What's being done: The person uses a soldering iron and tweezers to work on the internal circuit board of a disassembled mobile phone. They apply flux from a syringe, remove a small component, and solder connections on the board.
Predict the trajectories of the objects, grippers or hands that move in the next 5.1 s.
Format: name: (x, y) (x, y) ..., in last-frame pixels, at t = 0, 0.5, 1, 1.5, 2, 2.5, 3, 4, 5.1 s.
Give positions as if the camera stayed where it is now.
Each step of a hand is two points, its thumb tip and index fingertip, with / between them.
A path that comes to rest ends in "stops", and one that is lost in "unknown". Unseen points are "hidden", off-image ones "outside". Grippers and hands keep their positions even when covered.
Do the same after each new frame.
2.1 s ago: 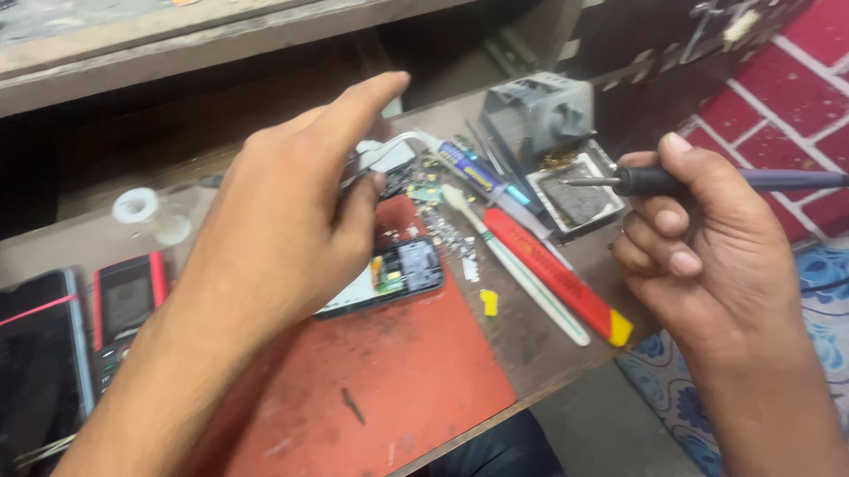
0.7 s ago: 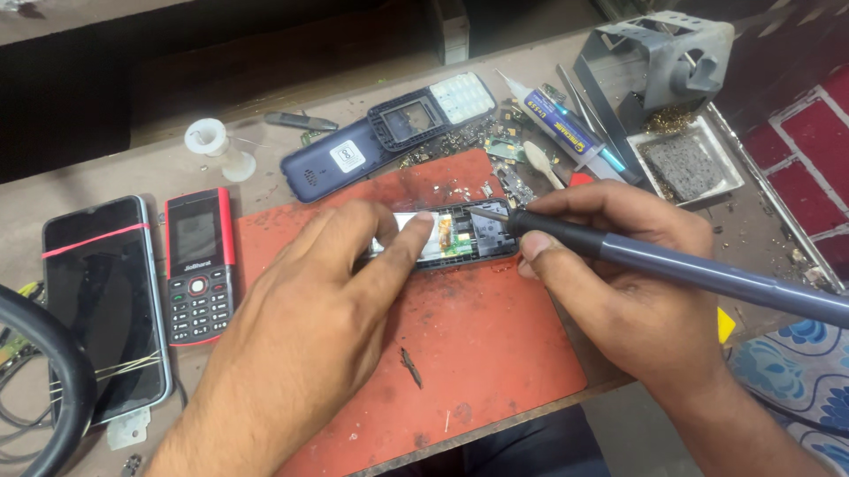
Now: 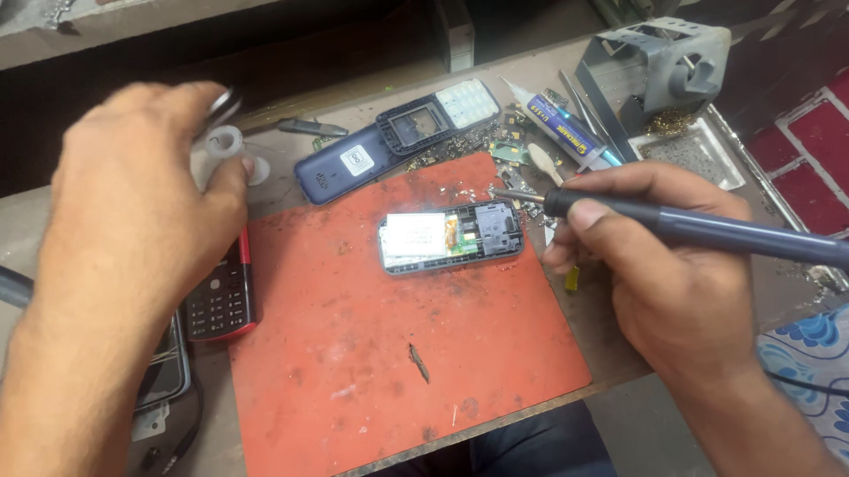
blue-grey soldering iron: (690, 228) (720, 200) (722, 201) (724, 204) (727, 203) (728, 204) (725, 205) (718, 220) (696, 232)
curved metal tweezers: (212, 113) (364, 162) (415, 229) (418, 230) (418, 231) (417, 231) (380, 203) hidden hidden
white plastic solder spool: (233, 154) (401, 160) (468, 226) (469, 229) (468, 229) (467, 229) (427, 205) (295, 113) (257, 147)
left hand: (239, 157)/(213, 90) (404, 182)/(401, 119) (468, 236)/(469, 186) (460, 245)/(469, 193) (458, 245)/(466, 196) (454, 246)/(462, 196) (421, 214)/(418, 167) (275, 180)/(290, 114) (410, 301)/(424, 252)
right hand: (588, 208)/(567, 185) (642, 178)/(632, 204) (646, 175)/(633, 213) (645, 177)/(636, 214) (642, 178)/(633, 213) (643, 179)/(639, 212) (643, 179)/(636, 215) (633, 191)/(621, 208) (602, 205)/(575, 201)

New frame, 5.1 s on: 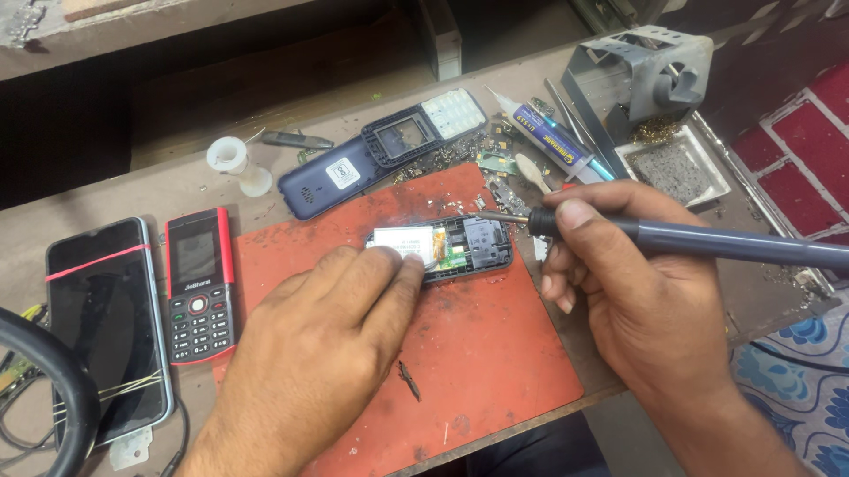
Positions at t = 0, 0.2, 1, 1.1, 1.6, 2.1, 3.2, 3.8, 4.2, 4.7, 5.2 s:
blue-grey soldering iron: (670, 238) (667, 241) (648, 278) stops
right hand: (579, 214)/(554, 210) (571, 216)/(550, 199) (519, 267)/(517, 243) stops

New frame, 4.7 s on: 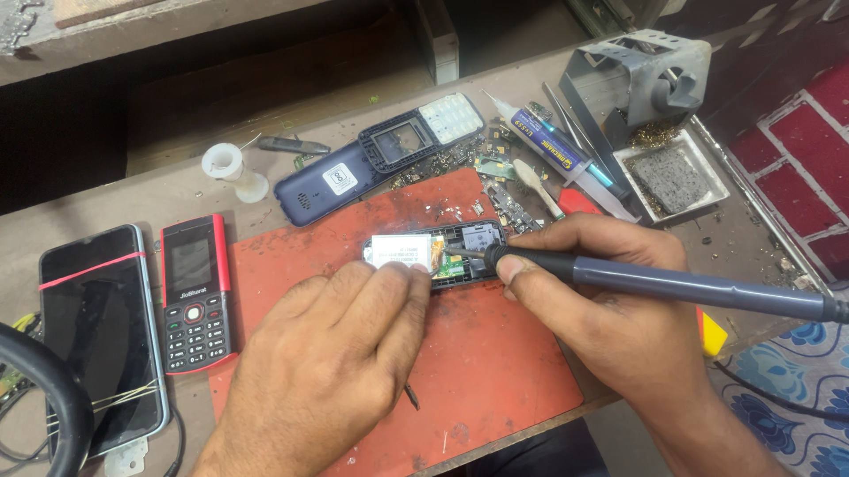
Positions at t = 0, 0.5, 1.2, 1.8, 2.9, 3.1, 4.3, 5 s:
left hand: (403, 317)/(416, 274) (403, 315)/(413, 274) (404, 316)/(413, 274) (400, 317)/(413, 273) (379, 309)/(396, 241) (394, 294)/(407, 226) (385, 291)/(393, 240) (384, 292)/(394, 239)

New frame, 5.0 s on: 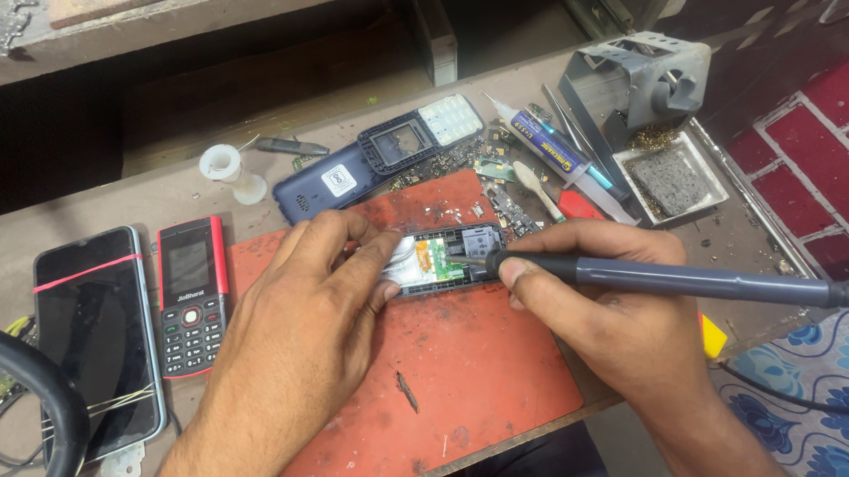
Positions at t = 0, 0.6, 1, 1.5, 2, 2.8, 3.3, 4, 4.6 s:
blue-grey soldering iron: (647, 278) (647, 279) (646, 277) (671, 299) (655, 316) (668, 304) (654, 294) (644, 276) (635, 269)
curved metal tweezers: (394, 262) (394, 264) (394, 263) (384, 281) (384, 287) (384, 294) (385, 283) stops
small LCD screen with orange flex cable: (403, 262) (403, 263) (403, 262) (414, 296) (456, 321) (436, 320) (437, 306) stops
left hand: (382, 294)/(392, 239) (380, 294)/(392, 239) (384, 294)/(393, 237) (383, 312)/(416, 267) (420, 307)/(472, 323) (423, 300)/(441, 281) (422, 287)/(434, 296) stops
right hand: (512, 271)/(511, 254) (516, 273)/(512, 259) (517, 272)/(513, 258) (568, 244)/(552, 199) (509, 297)/(510, 224) (566, 278)/(550, 236) (545, 285)/(541, 255) (550, 273)/(532, 237) (539, 264)/(525, 250)

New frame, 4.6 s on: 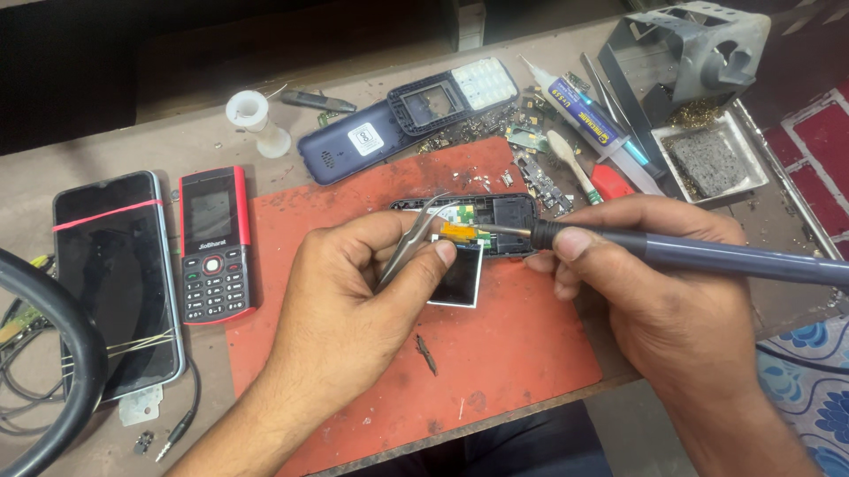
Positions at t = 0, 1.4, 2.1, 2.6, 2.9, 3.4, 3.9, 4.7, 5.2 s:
right hand: (572, 238)/(558, 224) (576, 238)/(562, 220) (571, 251)/(563, 223) stops

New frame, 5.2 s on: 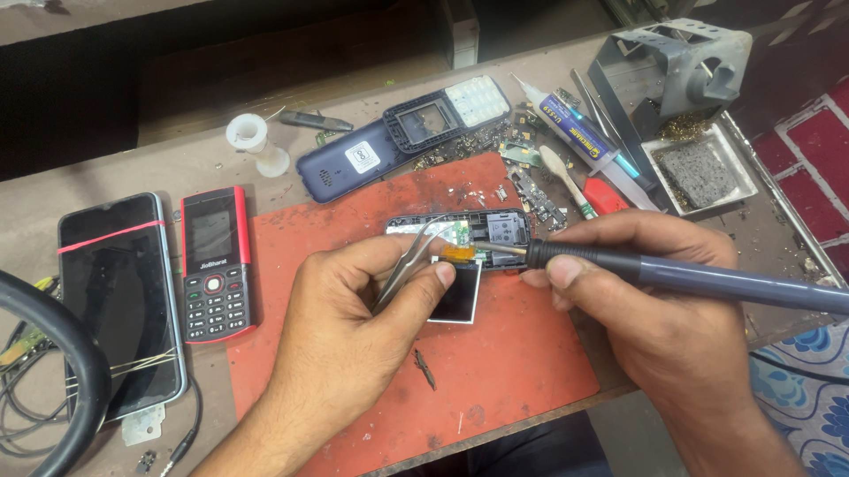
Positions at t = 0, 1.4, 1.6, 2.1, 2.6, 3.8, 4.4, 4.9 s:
blue-grey soldering iron: (670, 274) (669, 274) (686, 271) (692, 268) (707, 270) (817, 294) (839, 283) (719, 217)
curved metal tweezers: (405, 266) (406, 268) (394, 254) (306, 155) (383, 185) hidden outside (326, 157)
small LCD screen with orange flex cable: (455, 293) (459, 295) (447, 288) (333, 205) hidden (350, 197) (350, 197) hidden
flux syringe with blue label: (578, 131) (578, 131) (578, 131) (578, 131) (578, 131) (605, 165) outside (368, 110)
left hand: (442, 273)/(456, 272) (444, 277)/(458, 276) (430, 262)/(443, 250) (321, 180)/(324, 149) (382, 232)/(390, 166) (586, 133)/(606, 136) (492, 12)/outside (394, 130)/outside
right hand: (563, 264)/(553, 236) (567, 260)/(554, 229) (598, 245)/(579, 219) (595, 239)/(580, 200) (620, 227)/(608, 174) (762, 226)/(759, 182) (806, 221)/(762, 197) (602, 179)/(577, 166)

